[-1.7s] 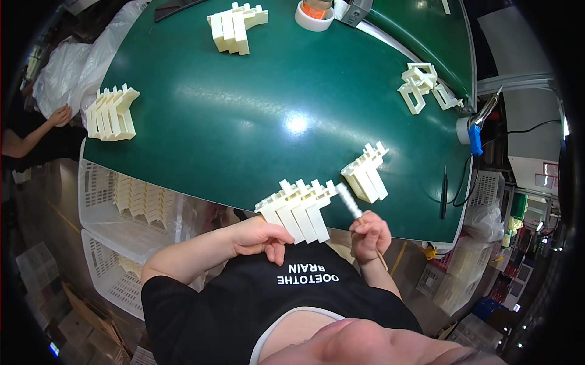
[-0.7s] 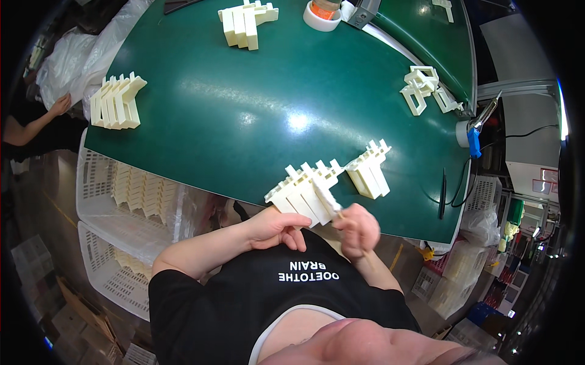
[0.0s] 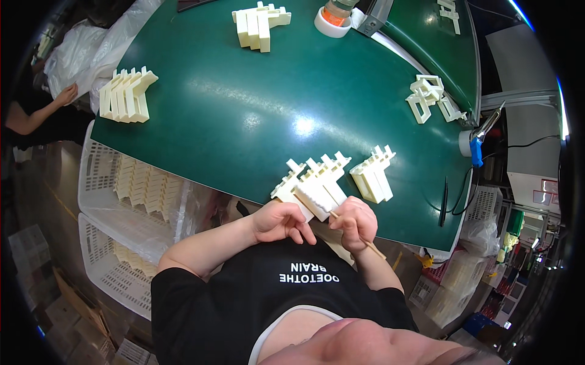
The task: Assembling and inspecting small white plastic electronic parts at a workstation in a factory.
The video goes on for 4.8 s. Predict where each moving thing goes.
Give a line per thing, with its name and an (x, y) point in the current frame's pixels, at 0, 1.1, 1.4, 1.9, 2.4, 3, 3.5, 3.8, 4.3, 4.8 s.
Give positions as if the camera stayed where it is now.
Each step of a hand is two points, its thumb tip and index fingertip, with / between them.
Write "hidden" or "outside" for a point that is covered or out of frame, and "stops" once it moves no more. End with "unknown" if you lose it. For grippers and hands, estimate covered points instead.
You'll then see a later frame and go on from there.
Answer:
wooden swab stick with white tip: (336, 217) (314, 223) (331, 215) (331, 207) (344, 217) (345, 232) (367, 219) (344, 208) (329, 223) (367, 222)
white L-shaped plastic part: (289, 190) (295, 179) (292, 185) (272, 192) (257, 167) (234, 26) stops
white L-shaped plastic part: (311, 189) (311, 189) (311, 189) (311, 189) (311, 189) (311, 189) (327, 172) (306, 168) (300, 173) (217, 67)
left hand: (308, 216)/(320, 212) (295, 204)/(298, 197) (295, 208)/(298, 195) (274, 212)/(282, 195) (243, 184)/(246, 170) (221, 15)/(223, 30) (323, 183)/(324, 187) (307, 175)/(310, 178) (292, 196)/(295, 184) (215, 83)/(227, 82)
right hand: (335, 222)/(335, 222) (302, 230)/(308, 228) (316, 241)/(316, 241) (314, 223)/(324, 224) (336, 216)/(341, 227) (336, 242)/(339, 243) (363, 224)/(355, 225) (327, 219)/(334, 219) (314, 228)/(326, 228) (362, 218)/(358, 230)

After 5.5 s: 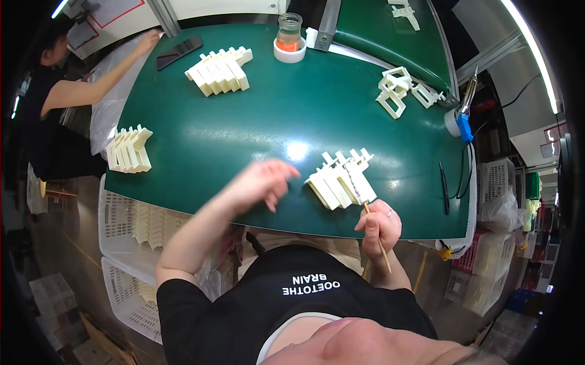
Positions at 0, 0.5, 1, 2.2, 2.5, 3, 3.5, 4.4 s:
wooden swab stick with white tip: (369, 215) (344, 215) (341, 220) (322, 237) (321, 242) (371, 217) (341, 222) (341, 218)
white L-shaped plastic part: (323, 187) (306, 188) (288, 195) (197, 131) (183, 79) (192, 82) stops
white L-shaped plastic part: (335, 184) (335, 184) (335, 184) (335, 184) (335, 184) (335, 184) (307, 188) (268, 196)
left hand: (282, 162)/(291, 167) (307, 196)/(312, 195) (287, 214)/(287, 207) (202, 143)/(205, 135) (177, 78)/(188, 84) (304, 190)/(314, 187) (309, 198)/(312, 192) (257, 208)/(256, 197)
right hand: (366, 220)/(360, 226) (334, 223)/(338, 229) (325, 227)/(334, 230) (311, 234)/(321, 249) (313, 239)/(323, 252) (371, 222)/(362, 230) (329, 224)/(337, 230) (330, 208)/(339, 224)

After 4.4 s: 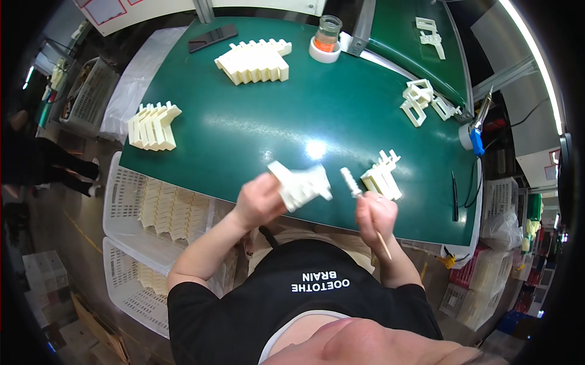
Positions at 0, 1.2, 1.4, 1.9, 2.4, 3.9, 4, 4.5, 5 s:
wooden swab stick with white tip: (367, 212) (397, 195) (398, 196) (360, 210) (370, 213) (363, 225) (355, 224) (393, 205) (383, 210)
white L-shaped plastic part: (300, 185) (222, 72) (222, 72) (222, 72) (222, 72) hidden hidden hidden hidden
white L-shaped plastic part: (378, 180) (375, 179) (357, 173) (332, 196) (300, 169) (214, 72) stops
white L-shaped plastic part: (387, 175) (387, 175) (387, 175) (387, 175) (387, 175) (343, 188) (342, 188) (339, 187) (199, 89)
left hand: (285, 196)/(286, 185) (374, 191)/(375, 194) (355, 177)/(356, 181) (328, 201)/(332, 199) (285, 188)/(287, 173) (349, 205)/(337, 183) (348, 207)/(337, 185) (335, 207)/(337, 182) (216, 96)/(187, 84)
right hand: (359, 200)/(365, 217) (387, 191)/(390, 197) (387, 194)/(389, 201) (349, 211)/(361, 217) (363, 204)/(367, 219) (354, 223)/(360, 227) (346, 229)/(355, 231) (390, 202)/(387, 216) (381, 201)/(379, 219)

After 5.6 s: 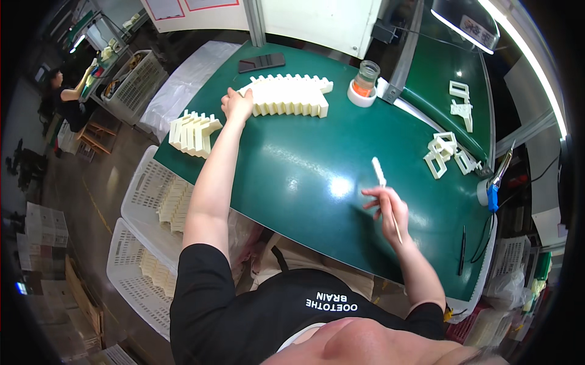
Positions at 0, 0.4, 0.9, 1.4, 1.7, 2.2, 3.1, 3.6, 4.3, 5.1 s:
wooden swab stick with white tip: (388, 199) (328, 117) (300, 119) (302, 121) (235, 148) (226, 148) (438, 181) (424, 144) (420, 201) (391, 211)
long row of nested white plastic parts: (287, 96) (285, 98) (271, 95) (256, 92) stops
short stack of nested white plastic parts: (194, 134) (194, 134) (194, 134) (194, 134) (199, 134) (197, 136) (212, 133) stops
white L-shaped plastic part: (435, 162) (435, 162) (435, 162) (435, 162) (435, 162) (435, 162) (443, 165) (358, 175) (372, 178) (364, 171)
white L-shaped plastic part: hidden hidden hidden hidden hidden hidden (452, 147) (446, 144) (406, 183) (383, 189)
left hand: (250, 91)/(233, 91) (246, 97)/(240, 86) (235, 90)/(230, 81) (186, 93)/(180, 84) (181, 122)/(173, 118) (189, 131)/(180, 124) (290, 170)/(299, 161) (359, 167)/(362, 163) (372, 179)/(375, 182) (377, 191)/(372, 174)
right hand: (378, 194)/(371, 193) (312, 116)/(324, 101) (284, 121)/(301, 102) (276, 128)/(290, 107) (222, 161)/(222, 141) (214, 157)/(215, 148) (430, 175)/(439, 172) (415, 150)/(424, 147) (398, 195)/(403, 190) (366, 217)/(374, 212)

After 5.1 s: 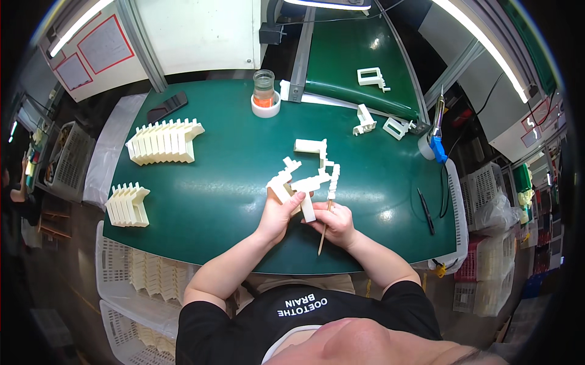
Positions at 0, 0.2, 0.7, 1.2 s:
wooden swab stick with white tip: (328, 208) (326, 208) (333, 217) (321, 222)
right hand: (306, 223)/(310, 216) (305, 224)/(309, 216) (321, 226)/(324, 224) (307, 223)/(320, 223)

